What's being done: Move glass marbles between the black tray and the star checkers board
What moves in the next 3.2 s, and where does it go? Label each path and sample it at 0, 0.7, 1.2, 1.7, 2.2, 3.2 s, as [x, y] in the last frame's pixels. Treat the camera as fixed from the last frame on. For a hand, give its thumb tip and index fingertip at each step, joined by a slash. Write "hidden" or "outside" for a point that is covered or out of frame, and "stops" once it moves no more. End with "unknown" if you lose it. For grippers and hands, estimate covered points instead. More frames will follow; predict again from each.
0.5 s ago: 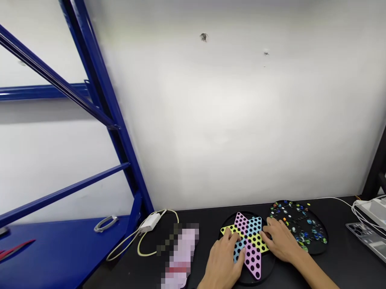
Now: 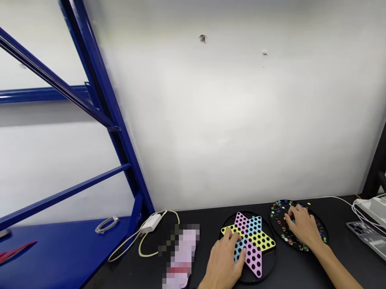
left hand: [241, 248]/[242, 244] [253, 283]/[253, 252] [249, 265]/[251, 250] [247, 260]/[250, 250] stops
right hand: [286, 212]/[290, 218] [262, 235]/[266, 244] [261, 233]/[265, 242] [296, 209]/[293, 207] [305, 233]/[304, 228] [314, 199]/[312, 203]

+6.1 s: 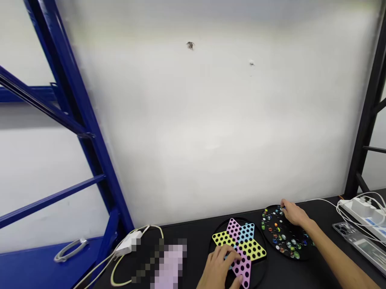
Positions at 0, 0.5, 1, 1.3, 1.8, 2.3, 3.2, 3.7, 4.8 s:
bunch of light blue glass marbles: hidden [285, 210] [280, 220] [277, 224] [264, 218] [262, 224] [258, 236] stops
right hand: [284, 209]/[282, 209] [278, 197]/[273, 202] [278, 203]/[270, 206] [270, 207]/[267, 213] [253, 209]/[263, 223] [248, 228]/[252, 238] [297, 228]/[295, 229] [260, 234]/[259, 242] [296, 218]/[290, 216]

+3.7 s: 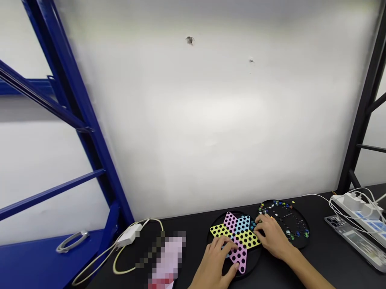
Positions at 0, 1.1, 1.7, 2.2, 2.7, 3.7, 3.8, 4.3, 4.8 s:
right hand: [256, 227]/[255, 234] [290, 212]/[285, 210] [278, 213]/[278, 216] [262, 211]/[266, 210] [274, 198]/[276, 205] [276, 205]/[276, 206] [275, 203]/[276, 207] [238, 196]/[245, 206] [234, 214]/[233, 218]

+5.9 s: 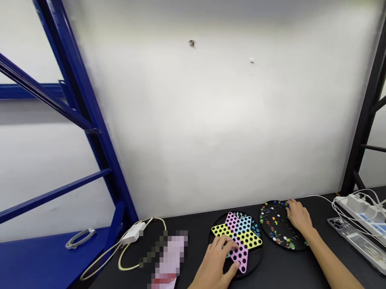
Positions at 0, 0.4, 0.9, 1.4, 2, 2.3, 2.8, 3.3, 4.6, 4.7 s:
right hand: [289, 207]/[286, 206] [281, 205]/[279, 203] [266, 210]/[261, 208] [282, 193]/[277, 194] [272, 199]/[274, 203] [281, 192]/[280, 198] [270, 233]/[270, 233] [273, 215]/[278, 225] [305, 227]/[308, 229] [304, 229]/[307, 231]

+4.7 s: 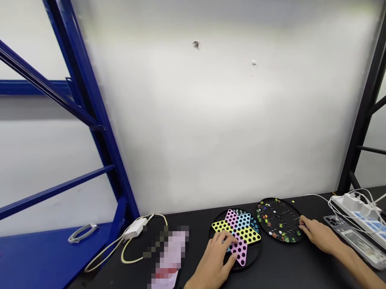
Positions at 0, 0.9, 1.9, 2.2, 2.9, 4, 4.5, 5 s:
right hand: [301, 226]/[304, 228] [240, 235]/[250, 246] [245, 259]/[241, 253] [258, 239]/[253, 233] [278, 234]/[272, 233] [265, 224]/[267, 228] [266, 223]/[270, 228] [266, 204]/[270, 212]

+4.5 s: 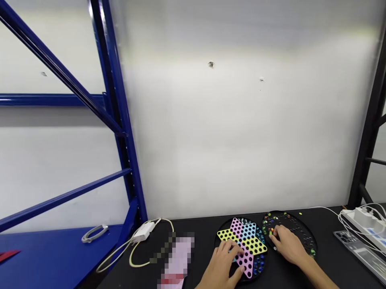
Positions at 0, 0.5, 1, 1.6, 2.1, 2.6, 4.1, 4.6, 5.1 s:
bunch of red glass marbles: hidden hidden hidden hidden hidden [285, 206] [237, 272] stops
left hand: [243, 269]/[245, 259] [242, 269]/[244, 260] [243, 270]/[243, 260] [232, 246]/[234, 240] [232, 247]/[234, 243] [232, 246]/[234, 244] [230, 244]/[233, 247] [233, 247]/[235, 251] [234, 248]/[236, 253]
right hand: [273, 234]/[277, 239] [273, 213]/[277, 222] [272, 204]/[270, 211] [253, 213]/[253, 224] [285, 210]/[287, 216] [285, 202]/[282, 210] [253, 265]/[246, 245] [271, 245]/[279, 258] [289, 215]/[292, 228]

